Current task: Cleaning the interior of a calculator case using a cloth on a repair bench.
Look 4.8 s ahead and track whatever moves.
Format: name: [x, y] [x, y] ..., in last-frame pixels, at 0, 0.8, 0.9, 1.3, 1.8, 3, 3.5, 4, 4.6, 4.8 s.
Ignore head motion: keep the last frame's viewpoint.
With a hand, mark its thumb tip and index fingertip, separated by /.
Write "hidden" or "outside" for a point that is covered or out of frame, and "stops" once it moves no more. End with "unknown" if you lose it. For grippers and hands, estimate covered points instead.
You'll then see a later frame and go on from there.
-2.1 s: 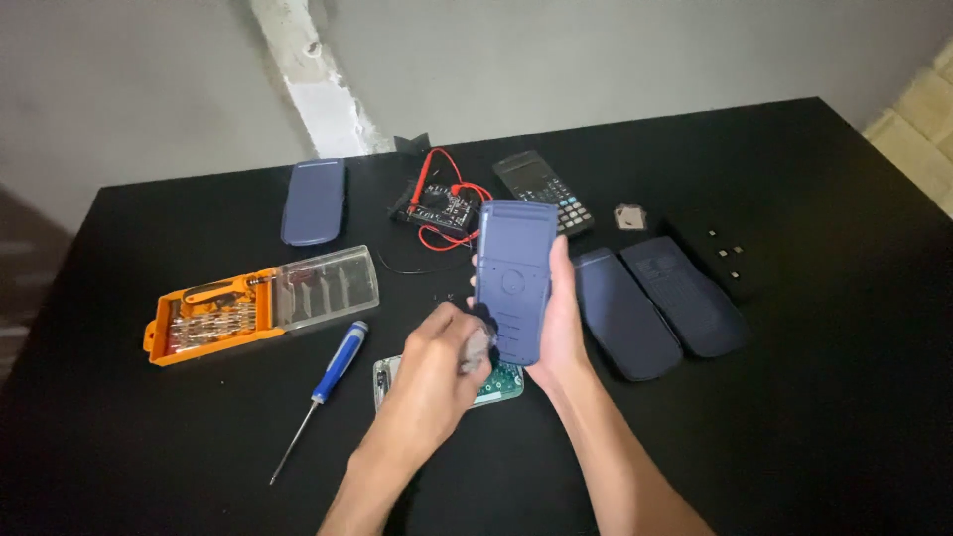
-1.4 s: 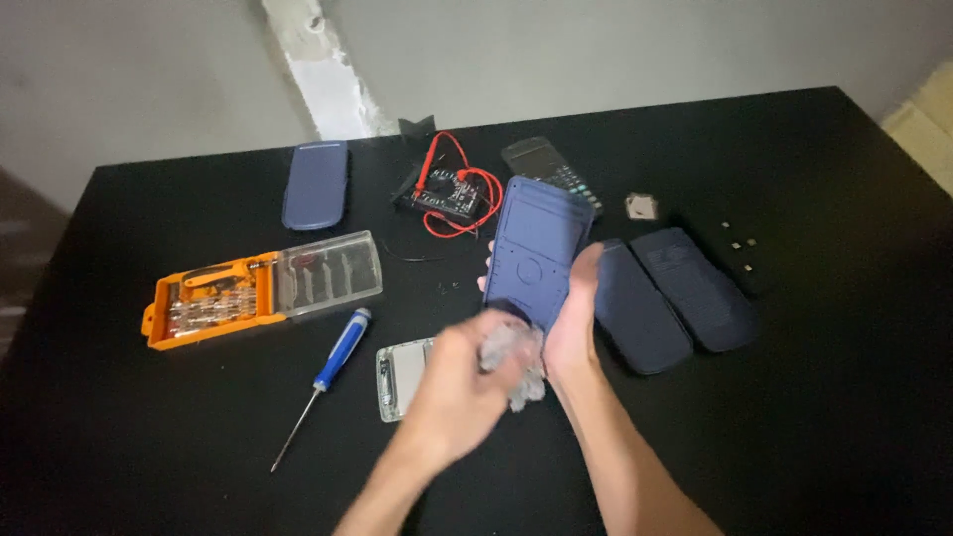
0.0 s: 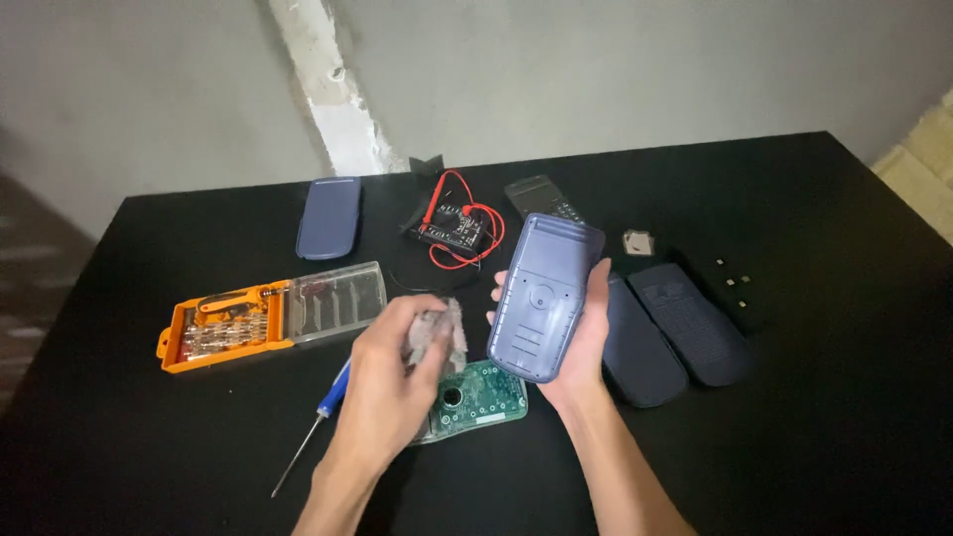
crumpled grey cloth: [436, 335] [492, 340] [483, 351] [493, 349] [480, 348] [507, 366] [506, 358] [470, 351] [486, 360] [496, 376]
left hand: [445, 339]/[448, 315] [488, 358]/[499, 330] [488, 363]/[500, 335] [494, 371]/[506, 335] [490, 353]/[495, 326] [512, 367]/[528, 344] [501, 370]/[515, 341] [475, 357]/[484, 327] [491, 368]/[498, 346] [498, 383]/[512, 364]

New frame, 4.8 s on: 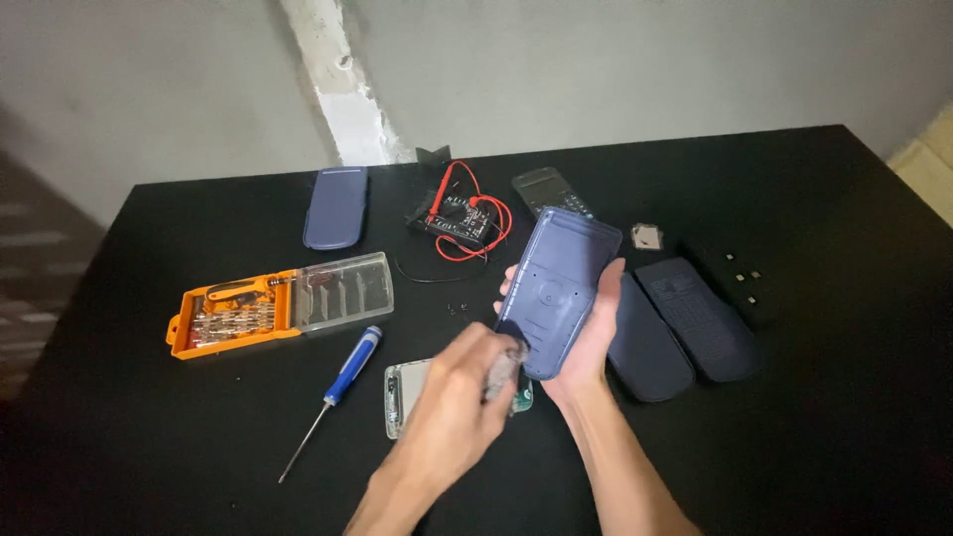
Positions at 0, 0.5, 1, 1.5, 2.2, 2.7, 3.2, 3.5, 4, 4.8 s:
blue calculator back case: [554, 293] [555, 291] [556, 293] [536, 299] [539, 297] [501, 318] stops
crumpled grey cloth: [503, 369] [504, 369] [484, 358] [519, 397] [492, 370] [463, 303] [484, 260] [521, 274] [484, 258] [524, 329]
left hand: [505, 377]/[520, 358] [506, 381]/[519, 353] [492, 371]/[504, 347] [517, 417]/[523, 395] [489, 386]/[503, 360] [461, 309]/[469, 274] [476, 264]/[491, 239] [523, 278]/[542, 256] [485, 270]/[487, 252] [524, 328]/[542, 309]
right hand: [620, 263]/[523, 259] [621, 263]/[525, 261] [618, 260]/[524, 259] [596, 267]/[499, 276] [598, 259]/[506, 268] [550, 270]/[493, 268] [545, 276]/[488, 268] [543, 277]/[485, 268] [549, 275]/[494, 265] [549, 271]/[503, 272]

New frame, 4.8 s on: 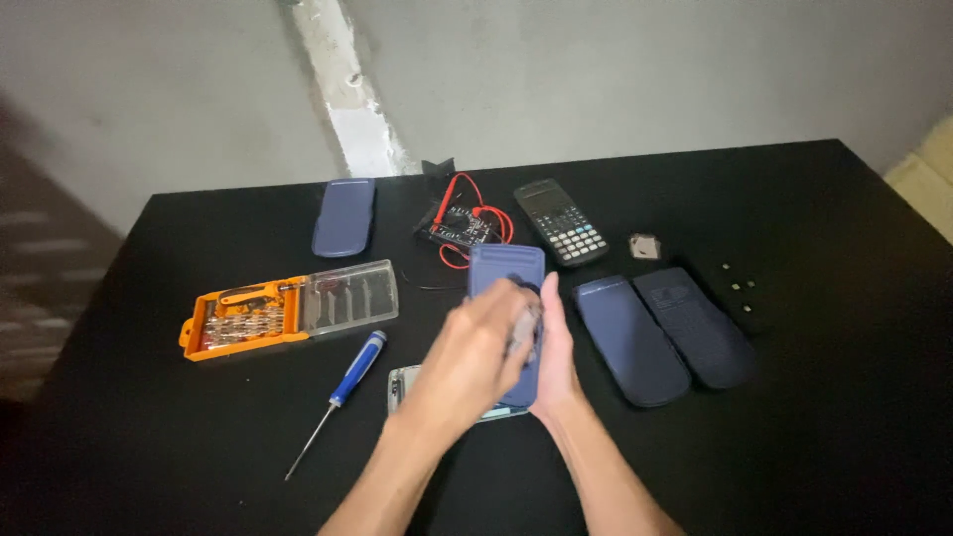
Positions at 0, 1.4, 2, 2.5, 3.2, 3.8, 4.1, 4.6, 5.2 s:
blue calculator back case: [503, 325] [511, 319] [510, 327] [512, 321] [528, 316] [514, 320] [527, 314] [516, 316] [504, 319]
crumpled grey cloth: [523, 329] [533, 315] [534, 293] [534, 302] [512, 265] [505, 273] [468, 266] [487, 292] [474, 276]
left hand: [523, 328]/[539, 310] [539, 321]/[542, 296] [543, 304]/[544, 284] [541, 313]/[545, 291] [508, 273]/[510, 258] [504, 283]/[508, 260] [477, 277]/[478, 251] [479, 300]/[479, 287] [478, 278]/[460, 272]
right hand: [546, 275]/[503, 276] [557, 274]/[510, 271] [556, 281]/[519, 273] [560, 281]/[523, 276] [563, 270]/[508, 263] [546, 269]/[499, 273] stops

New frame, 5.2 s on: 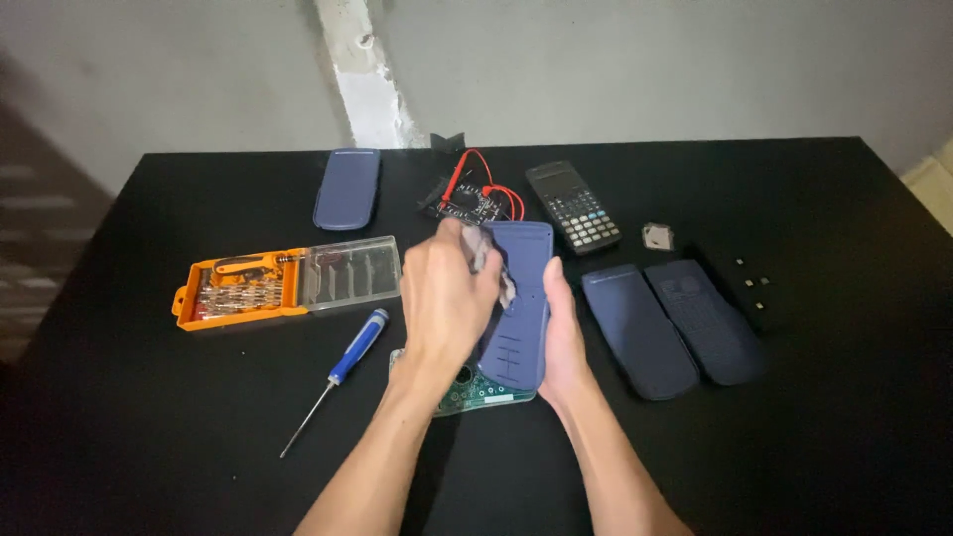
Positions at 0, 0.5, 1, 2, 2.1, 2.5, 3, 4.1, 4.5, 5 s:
blue calculator back case: [514, 305] [528, 301] [547, 297] [528, 310] [525, 310] [514, 313] [532, 306] [531, 309] [520, 307] [514, 308]
crumpled grey cloth: [484, 259] [466, 292] [428, 285] [490, 323] [497, 311] [545, 317] [477, 302] [523, 286] [485, 294] [465, 277]
left hand: [488, 261]/[470, 253] [488, 295]/[486, 285] [444, 277]/[438, 250] [492, 325]/[498, 295] [485, 325]/[497, 298] [510, 312]/[540, 308] [471, 321]/[486, 283] [500, 304]/[511, 304] [486, 310]/[489, 282] [481, 287]/[470, 274]
right hand: [549, 254]/[508, 251] [572, 248]/[514, 245] [616, 247]/[524, 249] [576, 264]/[513, 267] [569, 264]/[511, 272] [557, 265]/[517, 291] [583, 259]/[509, 265] [565, 259]/[523, 258] [559, 253]/[513, 257] [537, 259]/[507, 262]

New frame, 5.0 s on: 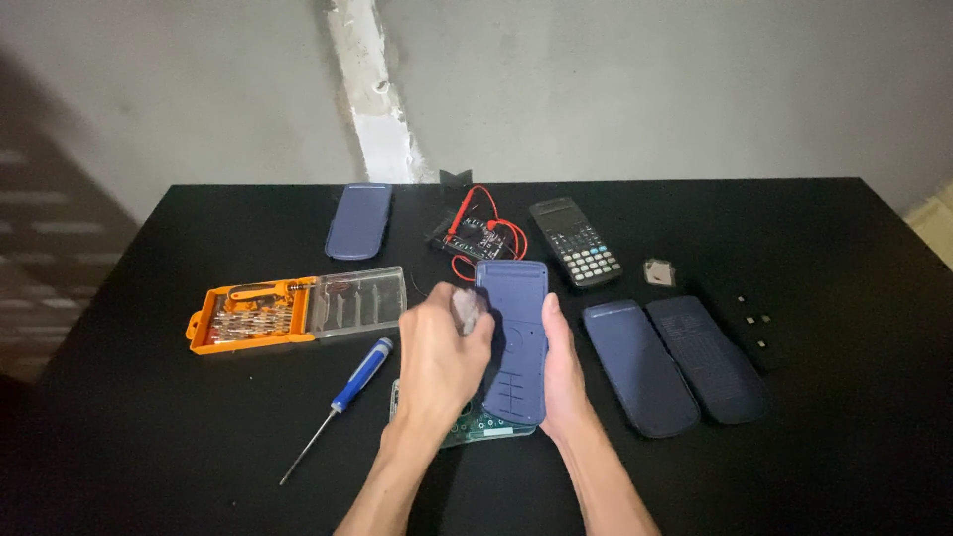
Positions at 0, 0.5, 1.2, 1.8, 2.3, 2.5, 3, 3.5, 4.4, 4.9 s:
blue calculator back case: [512, 341] [505, 344] [530, 334] [527, 339] [543, 333] [542, 332] [539, 332] [549, 329] [521, 341] [506, 347]
crumpled grey cloth: [466, 310] [454, 285] [484, 357] [525, 344] [542, 395] [541, 415] [520, 408] [500, 375] [541, 339] [513, 286]
left hand: [481, 320]/[471, 306] [472, 298]/[462, 289] [498, 373]/[484, 370] [544, 345]/[539, 352] [537, 399]/[539, 413] [528, 424]/[530, 432] [476, 426]/[513, 414] [460, 397]/[500, 394] [544, 341]/[554, 326] [535, 285]/[529, 276]
right hand: [534, 294]/[507, 296] [539, 306]/[517, 311] [574, 293]/[516, 295] [578, 299]/[504, 296] [595, 295]/[517, 288] [595, 295]/[516, 287] [592, 294]/[509, 292] [601, 291]/[525, 285] [570, 295]/[523, 292] [550, 292]/[507, 283]

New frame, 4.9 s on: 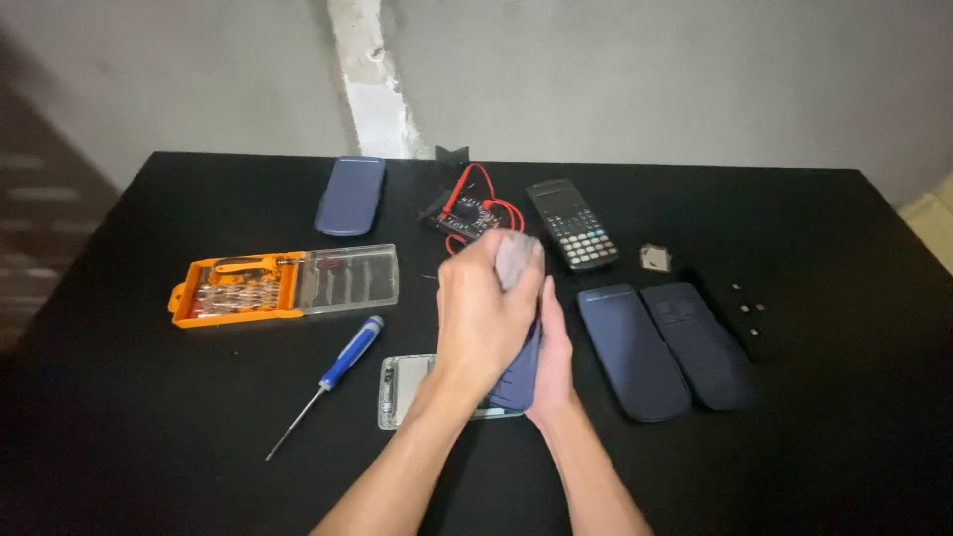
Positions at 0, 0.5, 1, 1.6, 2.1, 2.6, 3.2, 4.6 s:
blue calculator back case: [505, 325] [532, 312] [539, 308] [512, 324] [518, 322] [528, 318] [509, 318] [507, 324]
crumpled grey cloth: [515, 261] [536, 370] [493, 351] [496, 327] [501, 352] [540, 407] [528, 363] [476, 317]
left hand: [538, 261]/[531, 251] [532, 369]/[533, 374] [489, 354]/[486, 353] [478, 332]/[492, 323] [477, 367]/[491, 348] [517, 391]/[530, 394] [514, 354]/[520, 359] [456, 319]/[475, 308]
right hand: [552, 270]/[508, 260] [589, 277]/[506, 277] [592, 271]/[510, 269] [566, 269]/[490, 275] [572, 272]/[493, 282] [585, 270]/[501, 273] [562, 276]/[482, 288] [549, 278]/[487, 282]

